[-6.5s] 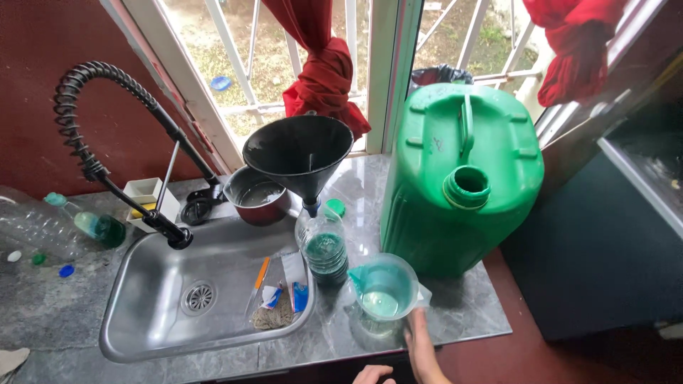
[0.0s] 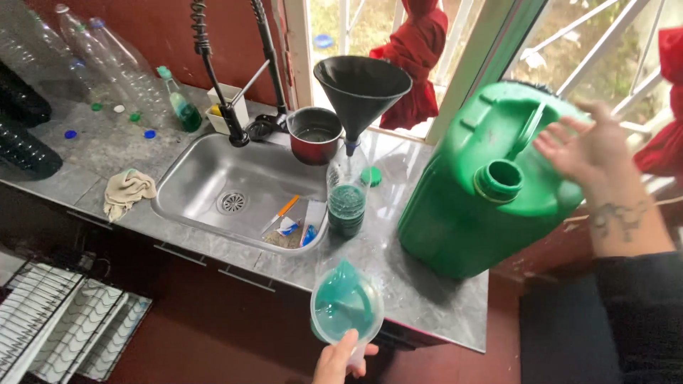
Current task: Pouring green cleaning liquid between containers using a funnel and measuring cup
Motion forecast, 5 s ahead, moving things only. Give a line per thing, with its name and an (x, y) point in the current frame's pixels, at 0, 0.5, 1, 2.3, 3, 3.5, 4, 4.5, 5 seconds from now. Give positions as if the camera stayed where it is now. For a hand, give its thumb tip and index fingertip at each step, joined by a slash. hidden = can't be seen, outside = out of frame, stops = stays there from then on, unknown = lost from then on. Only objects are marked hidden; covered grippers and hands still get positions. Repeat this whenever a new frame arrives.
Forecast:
translucent plastic measuring cup: (346, 305) (348, 340) (351, 373) (362, 380) outside outside outside stops
large green jerrycan: (491, 181) (482, 193) (489, 203) (448, 286) (417, 310) (411, 317) (406, 322) stops
right hand: (572, 105)/(559, 119) (523, 115)/(514, 124) (518, 140)/(510, 150) (453, 266)/(451, 283) (433, 282)/(424, 308) (401, 298)/(413, 331) (397, 299)/(409, 332) (402, 293)/(410, 326) (398, 292)/(410, 326)

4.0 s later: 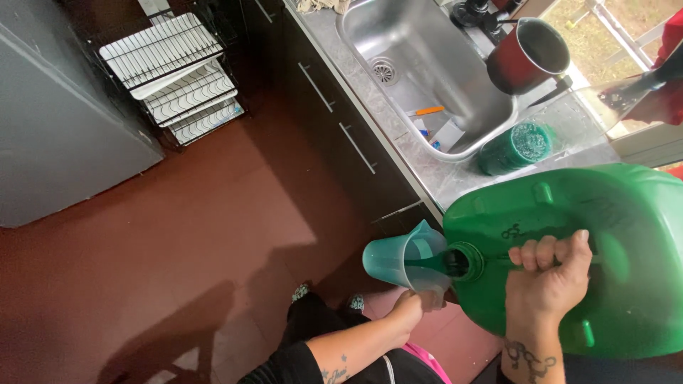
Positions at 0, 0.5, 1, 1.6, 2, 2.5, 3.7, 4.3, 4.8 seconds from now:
left hand: (441, 303)/(443, 303) (436, 299)/(437, 300) (437, 297)/(443, 302) (438, 297)/(441, 302) (431, 290)/(438, 301) (430, 292)/(445, 296) stops

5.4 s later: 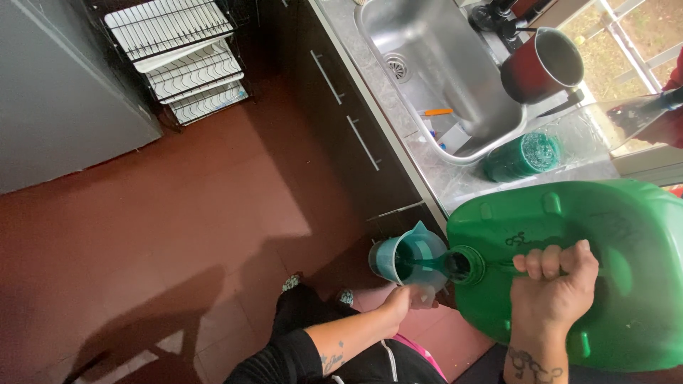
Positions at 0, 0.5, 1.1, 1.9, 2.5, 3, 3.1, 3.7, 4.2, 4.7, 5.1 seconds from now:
left hand: (424, 297)/(433, 297) (426, 298)/(435, 303) (426, 299)/(435, 305) (428, 304)/(433, 305) (430, 297)/(437, 304) (431, 298)/(438, 301) (432, 303)/(438, 306) (434, 302)/(440, 304) (435, 306)/(440, 305) (437, 308)/(441, 307) (442, 311)/(435, 300)

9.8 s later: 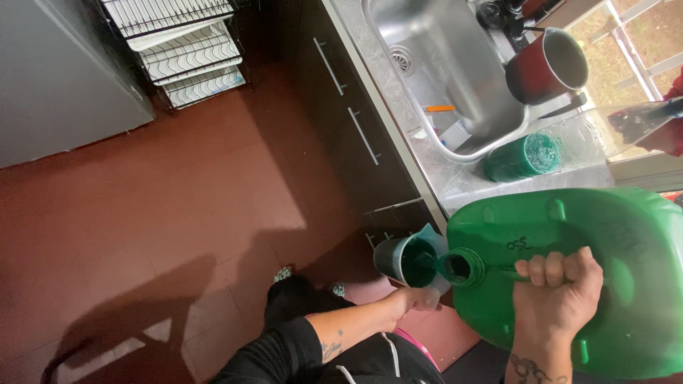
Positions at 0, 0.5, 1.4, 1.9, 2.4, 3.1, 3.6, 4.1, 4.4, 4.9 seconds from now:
translucent plastic measuring cup: (413, 261) (415, 262) (418, 263) (426, 263) (473, 264) (525, 237) (535, 235) (535, 235) (517, 240) (675, 229)
large green jerrycan: (574, 279) (575, 280) (584, 282) (598, 277) (650, 264) (676, 256) outside outside stops
left hand: (438, 306)/(432, 298) (438, 307)/(433, 299) (438, 306)/(434, 301) (445, 297)/(447, 311) (478, 303)/(468, 303) (527, 266)/(523, 271) (499, 264)/(494, 265) unknown
right hand: (586, 255)/(574, 287) (589, 258)/(573, 285) (601, 255)/(591, 292) (653, 250)/(638, 292) outside outside outside (541, 301)/(528, 289) (497, 284)/(509, 284) (673, 313)/(642, 309)

